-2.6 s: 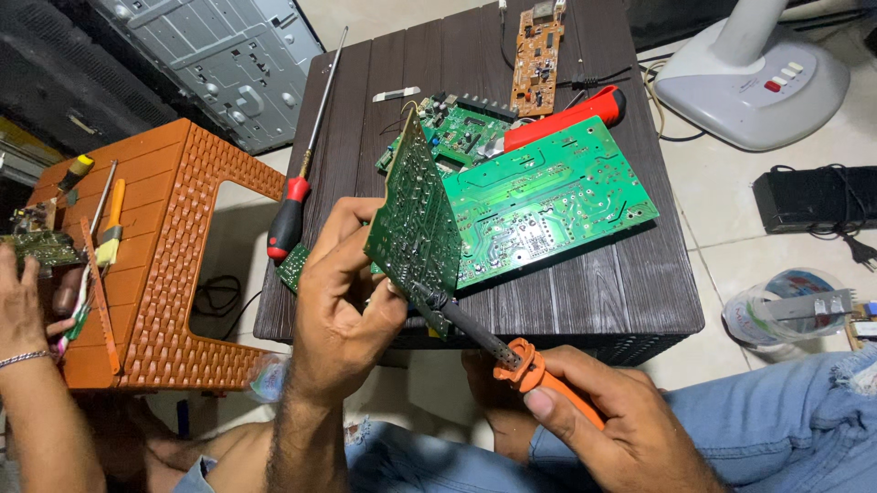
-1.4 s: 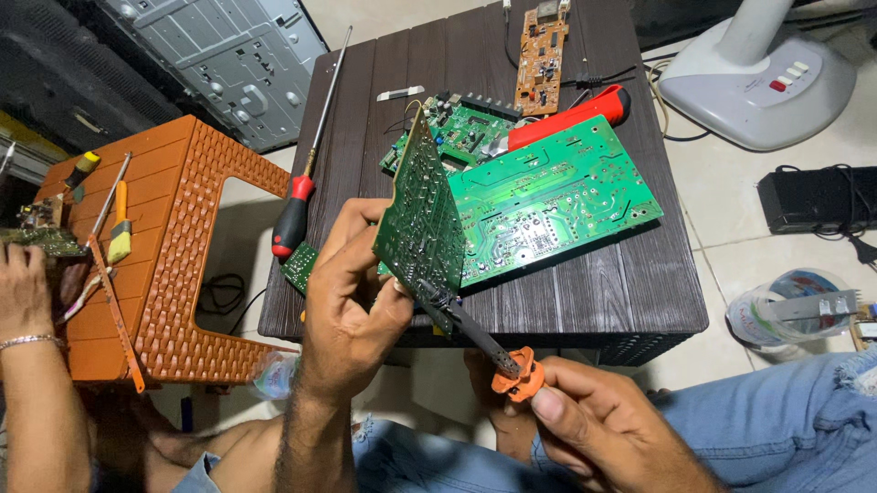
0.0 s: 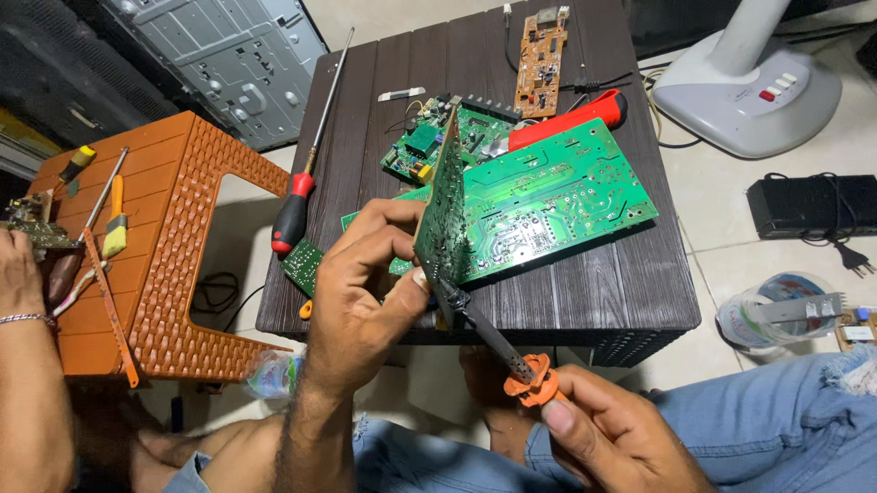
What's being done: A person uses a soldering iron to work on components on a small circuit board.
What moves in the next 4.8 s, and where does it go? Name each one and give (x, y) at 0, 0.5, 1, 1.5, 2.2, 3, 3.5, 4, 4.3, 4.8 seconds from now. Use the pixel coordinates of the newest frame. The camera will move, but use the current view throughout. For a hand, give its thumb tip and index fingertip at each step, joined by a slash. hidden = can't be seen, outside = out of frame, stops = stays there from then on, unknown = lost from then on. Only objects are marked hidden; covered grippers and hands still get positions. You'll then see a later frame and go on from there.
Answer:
orange-handled soldering iron: (530, 379) (540, 380) (539, 380) (534, 375) (537, 360) (540, 357) (547, 403) (601, 381) (599, 373) (571, 369)
brown circuit board with green underside: (444, 219) (457, 209) (457, 210) (450, 207) (452, 203) (462, 194) (419, 247) (482, 252) (467, 243) (480, 233)
small dark green circuit board: (303, 267) (303, 267) (303, 267) (303, 267) (303, 267) (303, 267) (324, 245) (339, 250) (339, 250) (337, 265)
left hand: (431, 269)/(425, 280) (443, 265)/(444, 270) (445, 271)/(442, 275) (433, 259)/(439, 265) (435, 254)/(435, 262) (444, 246)/(446, 254) (394, 290)/(406, 268) (449, 292)/(443, 305) (441, 271)/(435, 289) (456, 257)/(454, 271)
right hand: (551, 408)/(512, 397) (558, 409)/(513, 399) (566, 407)/(520, 432) (556, 407)/(513, 392) (551, 400)/(528, 364) (555, 390)/(518, 361) (569, 435)/(543, 428) (620, 418)/(577, 379) (618, 408)/(581, 395) (588, 402)/(553, 385)

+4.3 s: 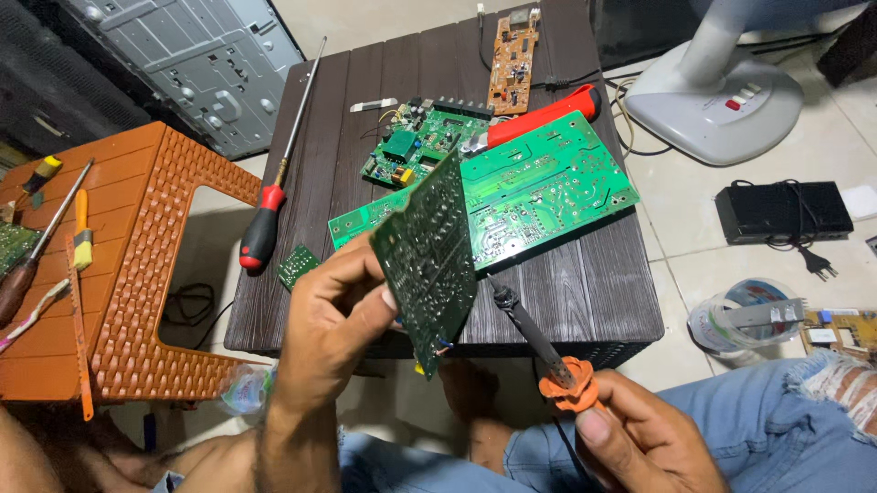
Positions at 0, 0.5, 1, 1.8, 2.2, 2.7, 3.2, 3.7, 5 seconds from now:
orange-handled soldering iron: (567, 383) (539, 381) (525, 378) (539, 378) (540, 379) (539, 382) (535, 384) (517, 387) (534, 378)
brown circuit board with green underside: (428, 260) (443, 248) (423, 257) (466, 243) stops
small dark green circuit board: (297, 268) (296, 286) (303, 295) (312, 304) stops
left hand: (401, 290)/(398, 307) (419, 273)/(419, 286) (398, 275)/(396, 296) (444, 261)/(447, 275) (448, 259)/(451, 275) (450, 263)/(453, 277) (446, 263)/(451, 276) stops
right hand: (585, 418)/(551, 405) (554, 414)/(522, 397) (542, 413)/(512, 378) (550, 411)/(520, 380) (548, 412)/(520, 380) (546, 415)/(507, 378) (545, 414)/(496, 388) (539, 404)/(481, 383) (551, 403)/(503, 383)

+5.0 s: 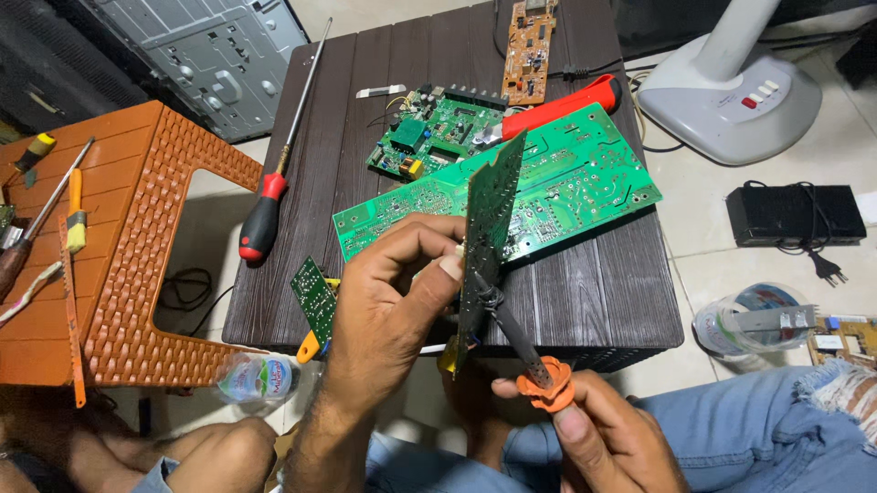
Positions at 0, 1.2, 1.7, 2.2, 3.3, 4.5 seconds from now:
orange-handled soldering iron: (545, 385) (536, 389) (561, 374) (865, 289) (708, 123) (564, 128)
brown circuit board with green underside: (486, 244) (489, 248) (482, 243) (473, 243) (510, 281) (486, 273)
left hand: (460, 259)/(463, 279) (466, 257)/(470, 275) (456, 253)/(459, 274) (446, 256)/(444, 275) (489, 311)/(491, 323) (482, 294)/(481, 281)
right hand: (564, 412)/(511, 387) (548, 417)/(493, 376) (593, 435)/(560, 355) (791, 340)/(744, 333) (603, 323)/(711, 205) (513, 259)/(572, 189)

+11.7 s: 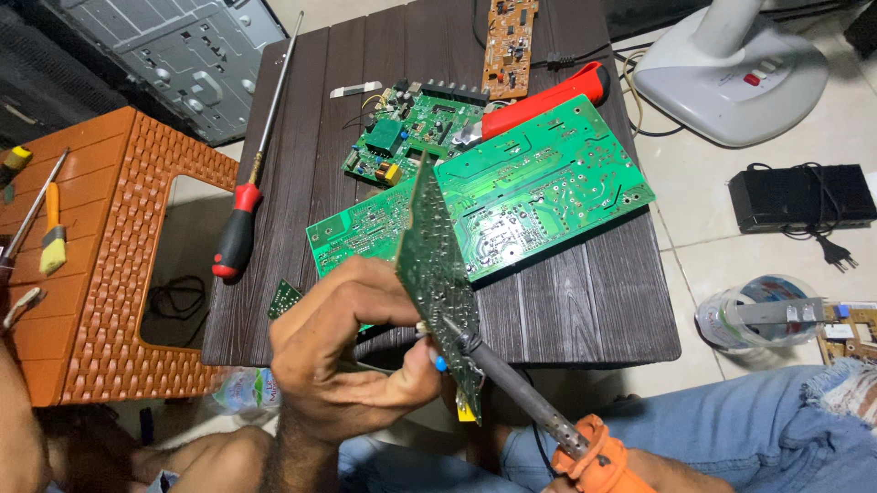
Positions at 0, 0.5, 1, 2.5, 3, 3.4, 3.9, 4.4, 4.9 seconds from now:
orange-handled soldering iron: hidden hidden (598, 427) (463, 205) (497, 162) (515, 169) (766, 268) (666, 238) hidden
brown circuit board with green underside: (438, 281) (441, 283) (441, 287) (408, 187) (422, 192) (436, 202) stops
small dark green circuit board: (284, 301) (284, 301) (284, 301) (246, 335) (287, 327) (293, 321) stops
tiny electronic component: hidden hidden hidden (241, 422) (239, 425) (250, 449) (401, 473) (465, 427) (459, 410)
left hand: (431, 327)/(416, 317) (432, 326)/(416, 317) (427, 332)/(408, 321) (226, 437)/(255, 412) (237, 441)/(244, 416) (257, 464)/(244, 449) (399, 480)/(400, 462) (463, 438)/(460, 423) (456, 421)/(454, 409)

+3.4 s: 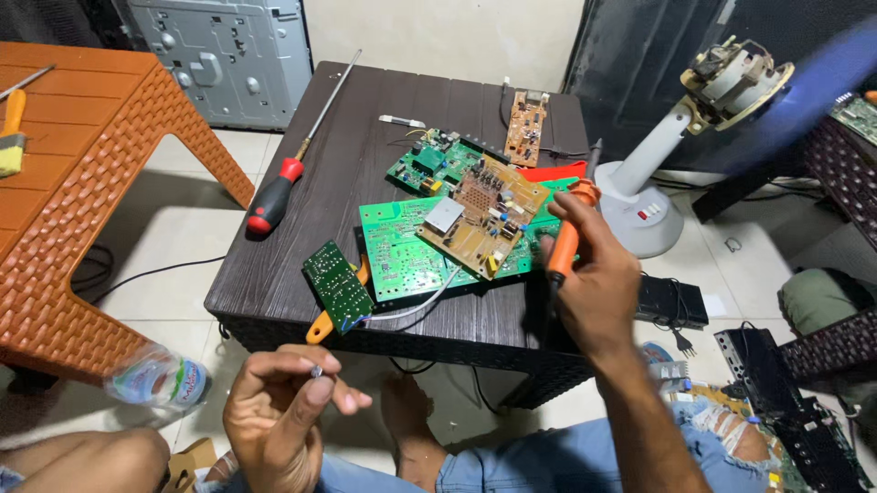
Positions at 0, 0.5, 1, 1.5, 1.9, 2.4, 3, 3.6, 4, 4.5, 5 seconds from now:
orange-handled soldering iron: (582, 194) (691, 298) (599, 298) hidden hidden hidden hidden hidden hidden hidden hidden
tiny electronic component: (317, 371) (434, 420) (446, 418) (431, 411) (456, 422) (505, 191) (486, 197) (487, 201) (486, 197) (487, 201) (496, 213)
red-handled cutting tool: (551, 173) (551, 173) (551, 173) (551, 173) (551, 173) (551, 173) (562, 168) (630, 201) (567, 202) (527, 207) (530, 218)
left hand: (323, 384)/(308, 372) (434, 423)/(431, 412) (446, 426)/(440, 416) (429, 419)/(426, 409) (454, 427)/(458, 416) (501, 198)/(499, 187) (480, 198)/(483, 194) (487, 208)/(482, 196) (479, 198)/(482, 194) (480, 202)/(484, 192) (488, 210)/(495, 208)
right hand: (541, 240)/(558, 195) (681, 324)/(664, 295) (582, 322)/(579, 317) (574, 328)/(580, 335) (566, 304)/(579, 315) (581, 161)/(576, 138) (571, 171)/(572, 163) (612, 194)/(590, 193) (546, 201)/(538, 194) (492, 212)/(514, 204) (494, 226)/(519, 228)

